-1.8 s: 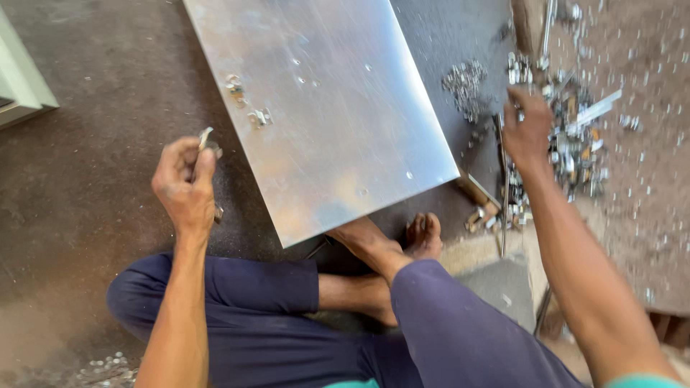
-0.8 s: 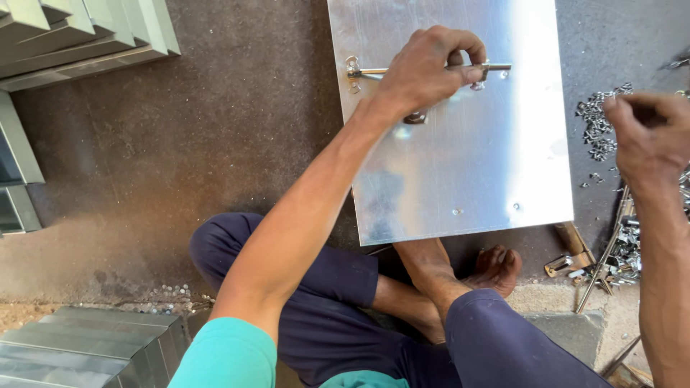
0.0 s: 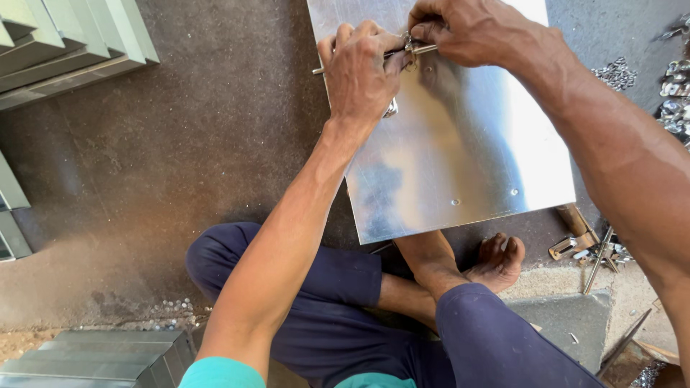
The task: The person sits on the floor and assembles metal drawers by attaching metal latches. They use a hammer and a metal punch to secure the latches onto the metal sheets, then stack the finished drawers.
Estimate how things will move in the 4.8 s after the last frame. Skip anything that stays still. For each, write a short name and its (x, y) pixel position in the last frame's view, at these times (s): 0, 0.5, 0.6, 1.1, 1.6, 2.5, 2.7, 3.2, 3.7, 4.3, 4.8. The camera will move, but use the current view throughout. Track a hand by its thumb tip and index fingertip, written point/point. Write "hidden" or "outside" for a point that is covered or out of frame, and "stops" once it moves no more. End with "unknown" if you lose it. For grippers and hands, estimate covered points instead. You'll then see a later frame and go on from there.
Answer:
shiny metal drawer panel: (442, 108) (442, 108) (442, 108) (442, 108) (442, 108) (537, 84) (510, 72) (406, 94) (382, 48) (352, 32) (357, 87)
metal sliding bolt latch: (386, 59) (387, 62) (390, 62) (392, 67) (387, 66) hidden hidden (451, 178) (421, 125) (381, 95) (400, 181)
wooden-handled ball-peen hammer: (576, 223) (576, 223) (576, 223) (576, 223) (576, 223) (576, 223) (576, 223) (576, 223) (576, 223) (576, 223) (529, 217)
dark metal anvil block: hidden hidden hidden hidden hidden (396, 177) (398, 175) (402, 172) (406, 169) (404, 100) hidden
left hand: (403, 59)/(401, 45) (405, 58)/(401, 53) (406, 59)/(402, 48) (403, 65)/(404, 54) (402, 62)/(405, 50) (656, 190)/(685, 63) (503, 176)/(602, 119) (374, 206)/(382, 183) (332, 91)/(355, 75) (323, 59)/(342, 49) (355, 132)/(370, 128)
right hand: (416, 33)/(413, 34) (414, 34)/(413, 27) (416, 24)/(412, 14) (421, 64)/(427, 50) (419, 63)/(440, 24) (524, 97)/(505, 73) (550, 109)/(514, 83) (470, 127)/(438, 115) (404, 187)/(423, 136) (411, 94)/(437, 78) (552, 264)/(561, 267)

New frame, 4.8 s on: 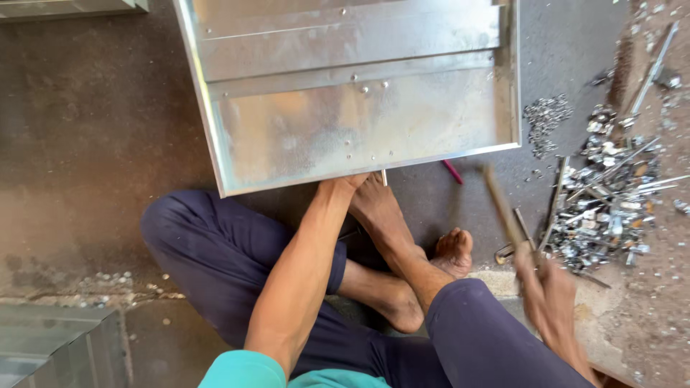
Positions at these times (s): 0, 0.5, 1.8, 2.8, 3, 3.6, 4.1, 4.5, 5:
shiny metal drawer panel: (356, 81) (377, 84) (377, 81) (411, 58) (421, 70) (433, 70) (426, 33) (195, 308) outside
metal sliding bolt latch: (384, 177) (390, 165) (394, 186) (432, 165) (432, 165) (432, 165) (456, 135) hidden hidden
wooden-handled ball-peen hammer: (502, 213) (447, 118) (543, 63) (437, 143) (489, 126) (597, 266) (585, 292) outside outside
left hand: (349, 122)/(364, 121) (354, 111)/(366, 109) (373, 123)/(384, 123) (376, 136)/(430, 104) (373, 124)/(433, 105) (376, 126)/(435, 104) (417, 129)/(439, 104) (231, 197)/(199, 173) outside
right hand: (515, 260)/(521, 264) (458, 181)/(456, 194) (482, 169)/(506, 172) (476, 175)/(470, 191) (477, 175)/(473, 192) (493, 183)/(485, 203) (523, 238)/(522, 241) (441, 198)/(449, 194) (425, 195)/(439, 174)

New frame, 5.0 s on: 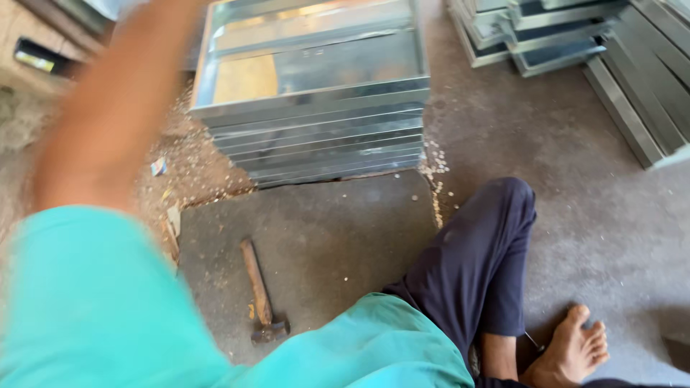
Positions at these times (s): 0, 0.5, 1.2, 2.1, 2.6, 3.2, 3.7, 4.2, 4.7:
shiny metal drawer panel: (469, 94) (275, 29) (243, 59) outside hidden hidden hidden hidden hidden
dark metal anvil block: hidden outside outside outside outside outside (689, 303) hidden hidden
left hand: (361, 51)/(339, 31) (249, 99)/(234, 81) (169, 133)/(161, 121) (473, 166)/(480, 160) outside outside outside (548, 225)/(549, 223) (648, 372)/(647, 366)
right hand: (579, 308)/(588, 315) (436, 67)/(439, 32) (380, 76)/(380, 48) (589, 275)/(600, 258) outside outside (642, 319)/outside (659, 380)/(639, 383) outside

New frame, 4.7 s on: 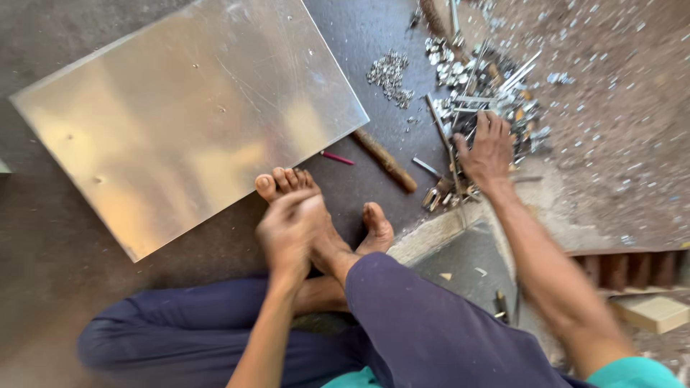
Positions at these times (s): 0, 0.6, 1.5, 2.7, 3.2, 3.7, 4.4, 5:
wooden-handled ball-peen hammer: (383, 160) (383, 160) (428, 190) (306, 224) stops
metal sliding bolt latch: (437, 185) (437, 185) (437, 185) (437, 185) (443, 190) (397, 117) (268, 137) (277, 210)
left hand: (309, 204)/(307, 198) (362, 179)/(359, 169) (379, 162)/(381, 158) (431, 178)/(429, 175) (318, 163)/(318, 150) (198, 188)/(186, 168) (218, 176)/(215, 164) (223, 162)/(231, 158)
right hand: (457, 134)/(480, 121) (456, 64)/(455, 46) (437, 222)/(436, 214) (478, 178)/(481, 170) (460, 199)/(451, 181) (400, 147)/(394, 141) (275, 158)/(274, 166) (295, 193)/(302, 204)

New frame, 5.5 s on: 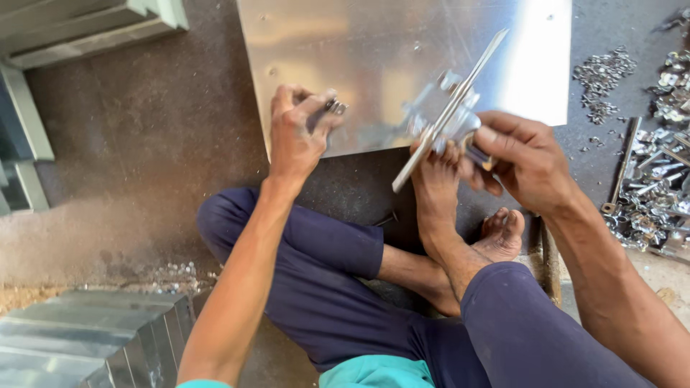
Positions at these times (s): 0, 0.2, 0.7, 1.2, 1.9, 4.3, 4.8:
metal sliding bolt latch: (451, 113) (436, 86) (421, 97) (409, 104) (414, 108) (410, 91) (411, 91)
pink marker pen: hidden hidden hidden hidden hidden (407, 118) (436, 37)
left hand: (339, 116)/(336, 91) (387, 120)/(385, 105) (392, 152)/(389, 141) (396, 134)/(398, 121) (412, 65)/(394, 50) (410, 99)/(388, 43) (411, 97)/(385, 32)
right hand: (484, 134)/(459, 133) (457, 114)/(438, 106) (447, 109)/(437, 99) (437, 123)/(427, 92) (444, 128)/(433, 98) (403, 129)/(397, 117) (437, 42)/(435, 37)

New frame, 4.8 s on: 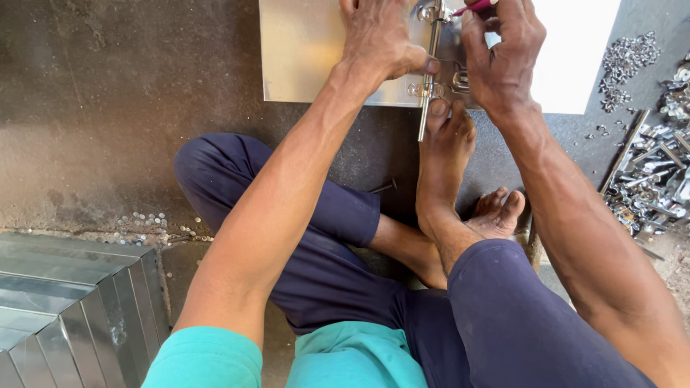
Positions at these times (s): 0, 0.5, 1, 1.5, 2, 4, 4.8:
shiny metal drawer panel: (433, 41) (433, 41) (433, 41) (433, 41) (433, 41) (433, 41) (429, 59)
metal sliding bolt latch: (431, 67) (430, 66) (428, 63) (437, 73) (405, 78) (368, 63) (370, 151)
pink marker pen: (474, 8) (470, 5) (438, 6) (504, 88) (512, 79) (504, 155) (524, 138)
left hand: (431, 73)/outside (436, 70)/outside (432, 69)/outside (438, 75)/outside (403, 71)/(404, 52) (417, 63)/(445, 12) (314, 109)/(337, 116)
right hand: (478, 13)/(477, 6) (464, 12)/outside (445, 16)/(442, 11) (511, 86)/(494, 86) (498, 86)/(495, 74) (500, 147)/(514, 132) (546, 141)/(538, 147)

